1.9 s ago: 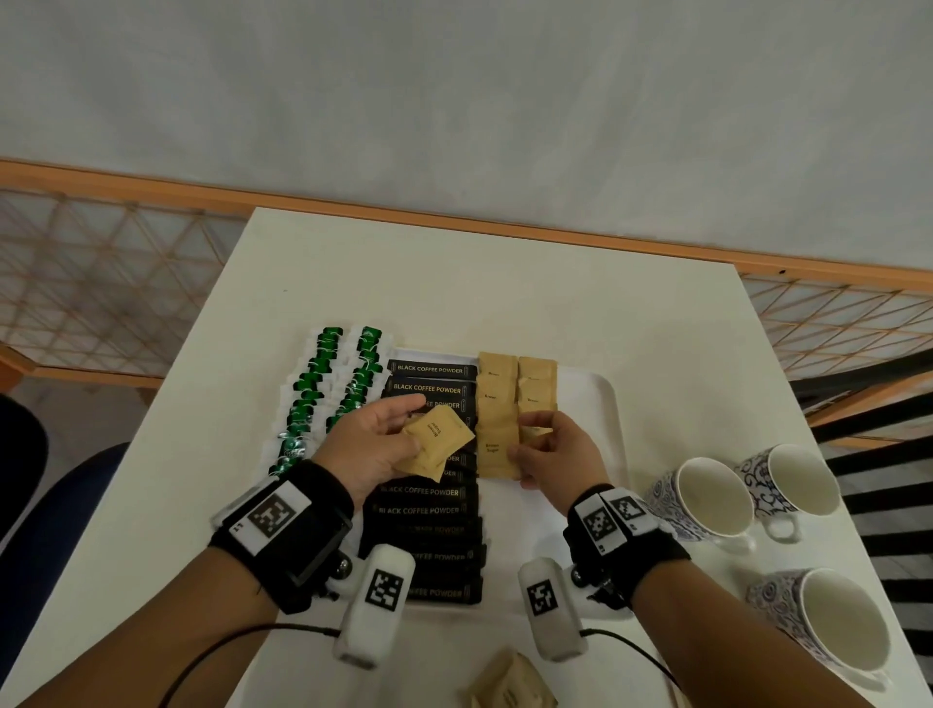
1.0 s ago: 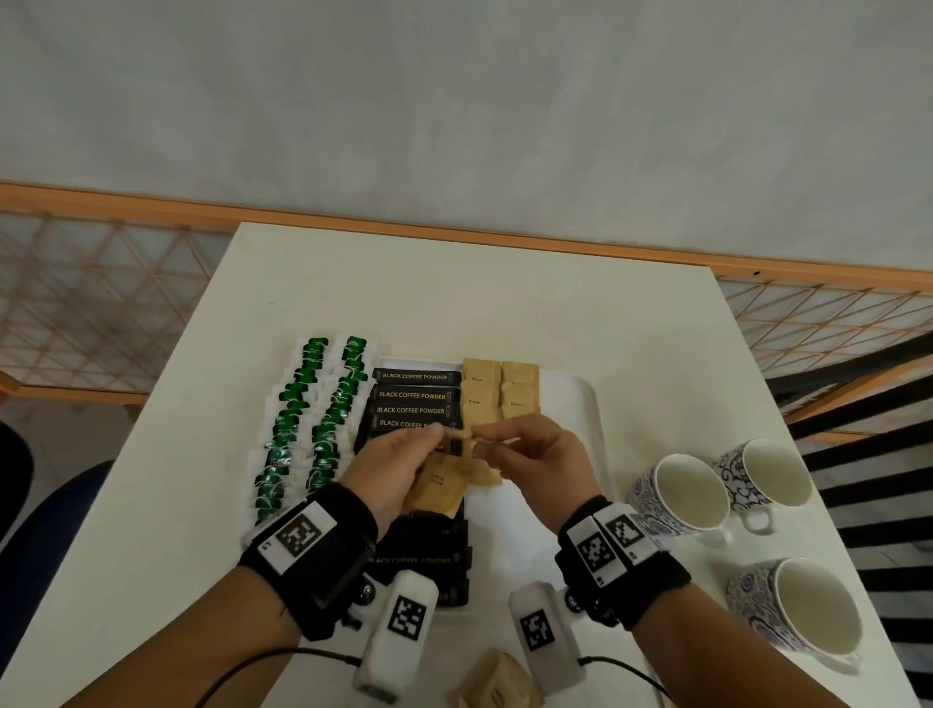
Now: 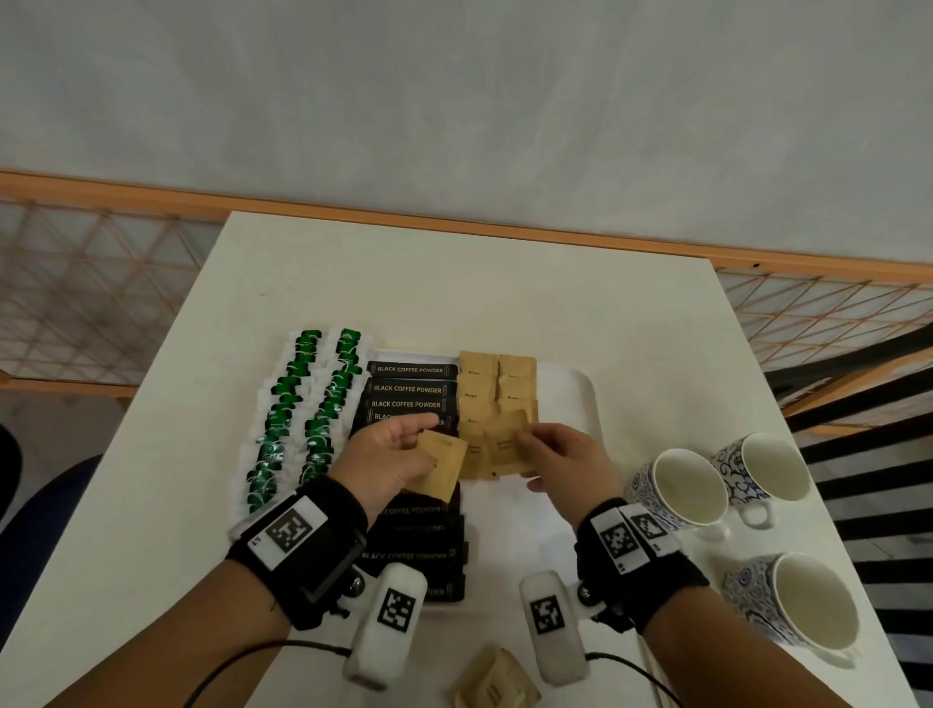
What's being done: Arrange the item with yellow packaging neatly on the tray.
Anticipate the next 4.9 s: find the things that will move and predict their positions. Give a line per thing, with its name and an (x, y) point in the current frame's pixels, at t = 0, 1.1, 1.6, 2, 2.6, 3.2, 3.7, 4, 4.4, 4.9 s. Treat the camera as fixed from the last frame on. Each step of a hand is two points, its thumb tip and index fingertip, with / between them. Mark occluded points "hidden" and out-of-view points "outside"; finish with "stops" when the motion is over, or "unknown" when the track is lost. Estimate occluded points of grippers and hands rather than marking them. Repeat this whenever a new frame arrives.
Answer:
yellow sugar packet: (437, 464) (460, 463) (464, 464) (480, 487) stops
bunch of yellow sugar packets: (496, 683) (496, 683) (496, 683) (496, 683) (496, 683) (496, 683) (496, 683) (496, 683) outside outside
left hand: (432, 465)/(442, 421) (449, 447)/(449, 427) (449, 435)/(465, 437) (452, 454)/(458, 432) (452, 465)/(453, 449) (456, 468)/(454, 449) (457, 470)/(457, 452) (448, 589)/(452, 561) outside outside
right hand: (521, 434)/(516, 433) (483, 444)/(480, 446) (481, 482)/(484, 475) (492, 487)/(505, 444) (490, 480)/(504, 460) (494, 483)/(505, 465) (493, 478)/(510, 462) (516, 617)/(518, 586) outside outside

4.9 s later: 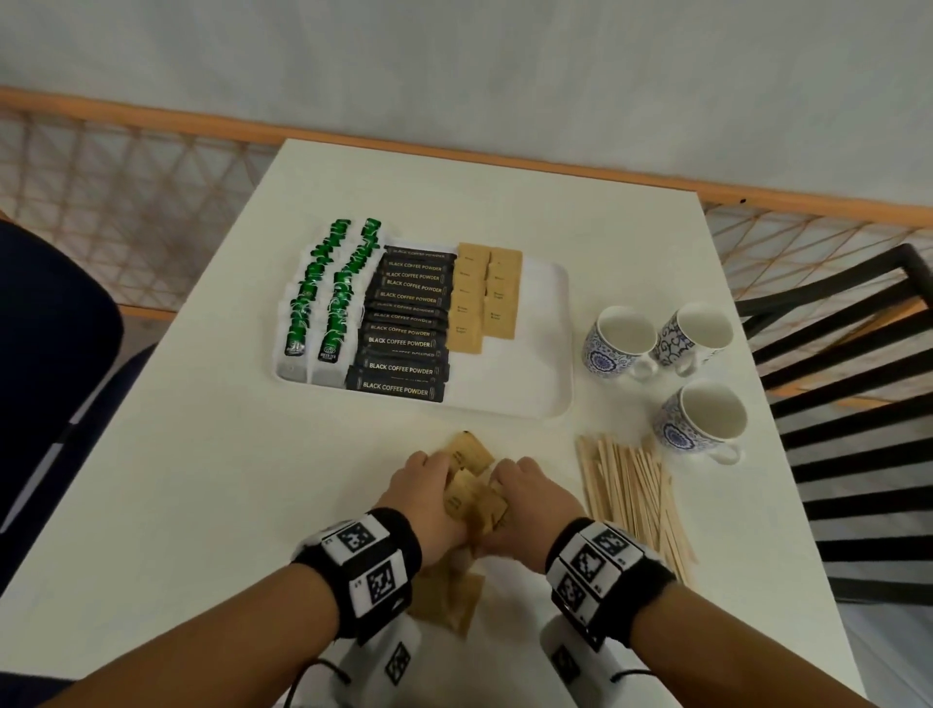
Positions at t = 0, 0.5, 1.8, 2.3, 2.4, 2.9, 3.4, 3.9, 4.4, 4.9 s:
bunch of yellow sugar packets: (469, 504) (461, 491) (448, 537) (475, 626) (477, 615) (470, 489) (466, 453) (453, 408) (428, 409) (393, 359)
yellow sugar packet: hidden hidden hidden hidden hidden hidden (496, 510) (496, 510) (489, 489) (490, 411)
left hand: (477, 522)/(461, 475) (452, 486)/(460, 462) (447, 555)/(454, 517) (450, 626)/(487, 595) (455, 609)/(492, 577) (449, 520)/(460, 474) (468, 480)/(464, 471) (486, 428)/(463, 390) (460, 427)/(444, 402) (444, 405)/(435, 382)
right hand: (468, 551)/(490, 485) (473, 542)/(483, 475) (476, 488)/(490, 466) (501, 488)/(515, 466) (500, 489)/(515, 467) (496, 471)/(504, 446) (510, 447)/(508, 439) (493, 418)/(476, 433) (485, 519)/(490, 451) (500, 415)/(494, 402)

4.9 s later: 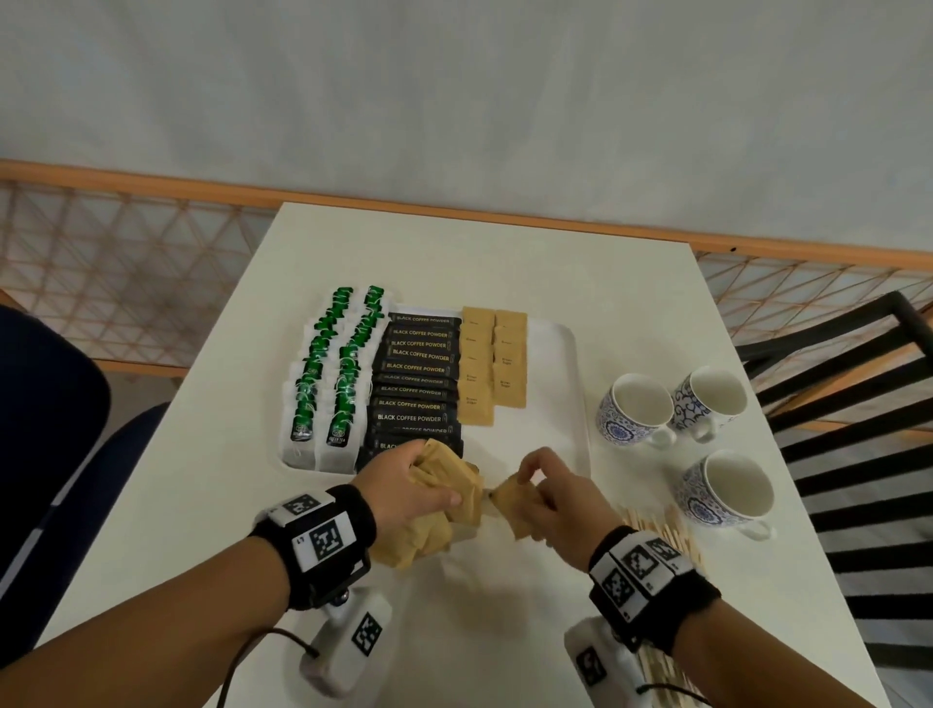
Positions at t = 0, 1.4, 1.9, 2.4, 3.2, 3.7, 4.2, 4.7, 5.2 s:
bunch of yellow sugar packets: (433, 501) (429, 419) (437, 431) (427, 430) (415, 425) (397, 381) (403, 391) (422, 406) (447, 438)
yellow sugar packet: (515, 504) (508, 395) (504, 370) stops
yellow sugar packet: hidden hidden (477, 422) (475, 390) (469, 398) (496, 398) (472, 408) stops
yellow sugar packet: hidden hidden hidden hidden hidden (422, 350) (430, 360) (463, 376) (485, 401)
left hand: (465, 496)/(452, 468) (448, 402)/(439, 386) (461, 412)/(453, 397) (446, 388)/(444, 388) (443, 398)/(441, 389) (403, 356)/(396, 352) (413, 366)/(406, 360) (446, 376)/(438, 368) (485, 412)/(478, 414)
right hand: (521, 500)/(515, 487) (513, 394)/(532, 394) (470, 449)/(477, 430) (490, 406)/(490, 404) (487, 433)/(472, 390) (511, 402)/(502, 397) (482, 405)/(492, 394) (490, 384)/(487, 370) (490, 412)/(489, 397)

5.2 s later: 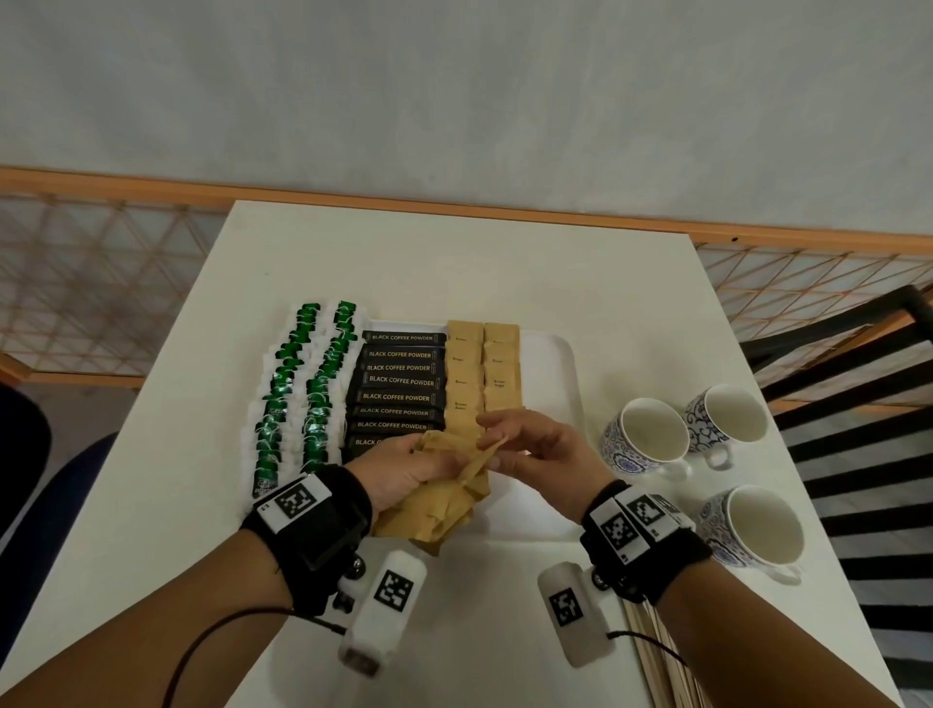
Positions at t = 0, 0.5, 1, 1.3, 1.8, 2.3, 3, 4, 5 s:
bunch of yellow sugar packets: (436, 493) (395, 447) (403, 446) (425, 453) (411, 460) (421, 472) (383, 447) (422, 470) (442, 488)
yellow sugar packet: (480, 458) (511, 446) (506, 449) (501, 456) (501, 456) (501, 456) hidden hidden hidden
yellow sugar packet: hidden hidden hidden hidden (480, 444) (471, 425) (488, 453) (472, 485) hidden
yellow sugar packet: hidden hidden hidden hidden hidden hidden hidden (445, 425) (485, 445)
left hand: (479, 467)/(470, 457) (410, 419)/(410, 416) (425, 420)/(421, 415) (437, 437)/(440, 424) (433, 432)/(430, 421) (446, 432)/(439, 429) (400, 418)/(399, 413) (446, 446)/(442, 439) (474, 457)/(466, 456)
right hand: (484, 459)/(483, 445) (527, 436)/(523, 442) (518, 441)/(528, 449) (504, 417)/(510, 421) (492, 456)/(475, 416) (481, 437)/(472, 415) (498, 454)/(498, 423) (484, 421)/(480, 417) (513, 451)/(495, 418)

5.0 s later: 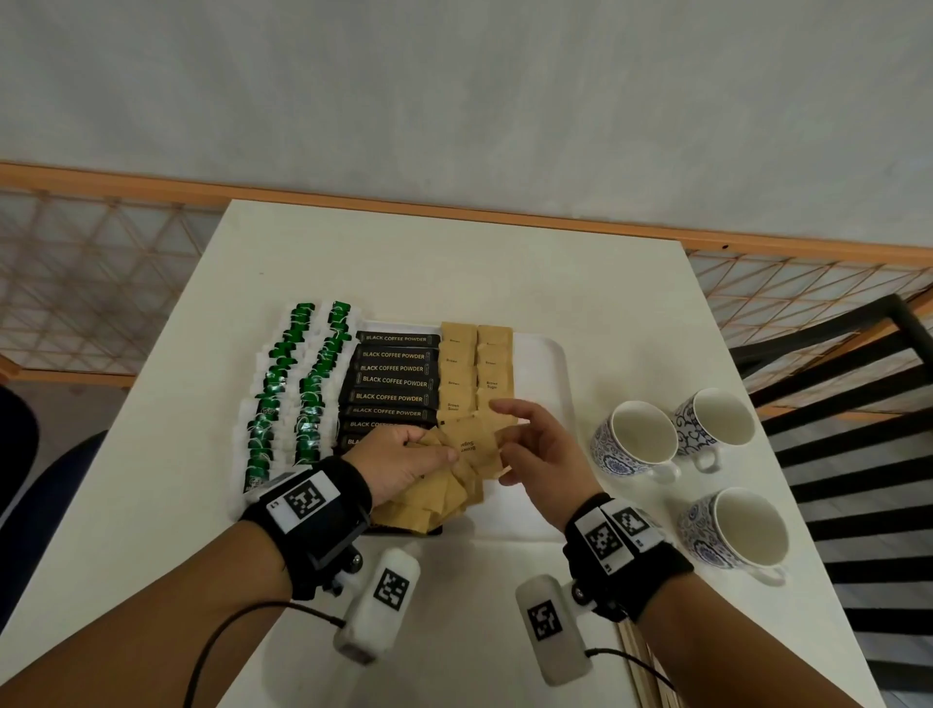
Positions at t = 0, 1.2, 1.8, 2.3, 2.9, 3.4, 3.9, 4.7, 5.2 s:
bunch of yellow sugar packets: (433, 488) (424, 479) (425, 498) (427, 498) (386, 491) (383, 468) (431, 500) (425, 498) (429, 519)
yellow sugar packet: (475, 442) (497, 473) hidden hidden (488, 480) (488, 480) hidden hidden hidden
yellow sugar packet: hidden hidden (466, 450) (476, 450) (484, 464) (460, 503) (466, 517) stops
yellow sugar packet: hidden hidden hidden hidden hidden hidden (455, 471) (475, 461) (502, 479)
left hand: (465, 456)/(458, 456) (451, 459)/(441, 447) (454, 461)/(450, 452) (465, 455)/(458, 448) (405, 449)/(416, 456) (395, 436)/(401, 427) (472, 445)/(455, 462) (462, 443)/(463, 464) (470, 473)/(466, 477)
right hand: (504, 452)/(487, 418) (509, 443)/(518, 444) (483, 455)/(490, 422) (494, 458)/(486, 447) (492, 460)/(491, 460) (469, 493)/(484, 491) (471, 451)/(469, 448) (488, 474)/(476, 457) (523, 473)/(515, 460)

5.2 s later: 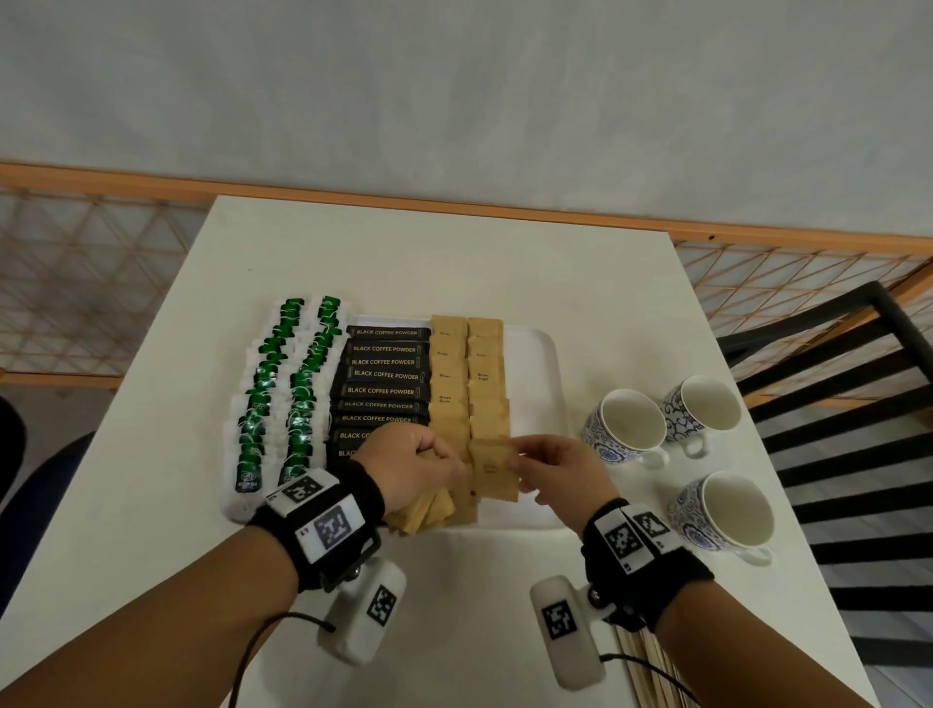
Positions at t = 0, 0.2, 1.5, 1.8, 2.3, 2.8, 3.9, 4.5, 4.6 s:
bunch of yellow sugar packets: (423, 509) (416, 521) (439, 475) (432, 475) (451, 463) (447, 475) (398, 426) (436, 458) (432, 457)
yellow sugar packet: (494, 469) (509, 487) (492, 458) (484, 435) (469, 443) (471, 439) (446, 477) (453, 504) (453, 504)
yellow sugar packet: hidden hidden hidden hidden hidden hidden (402, 421) (466, 456) (461, 462)
left hand: (463, 463)/(458, 467) (453, 477)/(449, 483) (474, 452)/(449, 465) (437, 415)/(446, 442) (454, 459)/(465, 428) (451, 459)/(444, 440) (390, 411)/(393, 406) (454, 425)/(446, 427) (454, 428)/(451, 430)
right hand: (515, 462)/(507, 450) (526, 474)/(516, 464) (483, 471)/(508, 418) (475, 440)/(491, 418) (466, 461)/(467, 446) (481, 433)/(484, 415) (456, 469)/(473, 472) (490, 464)/(461, 431) (477, 469)/(464, 445)

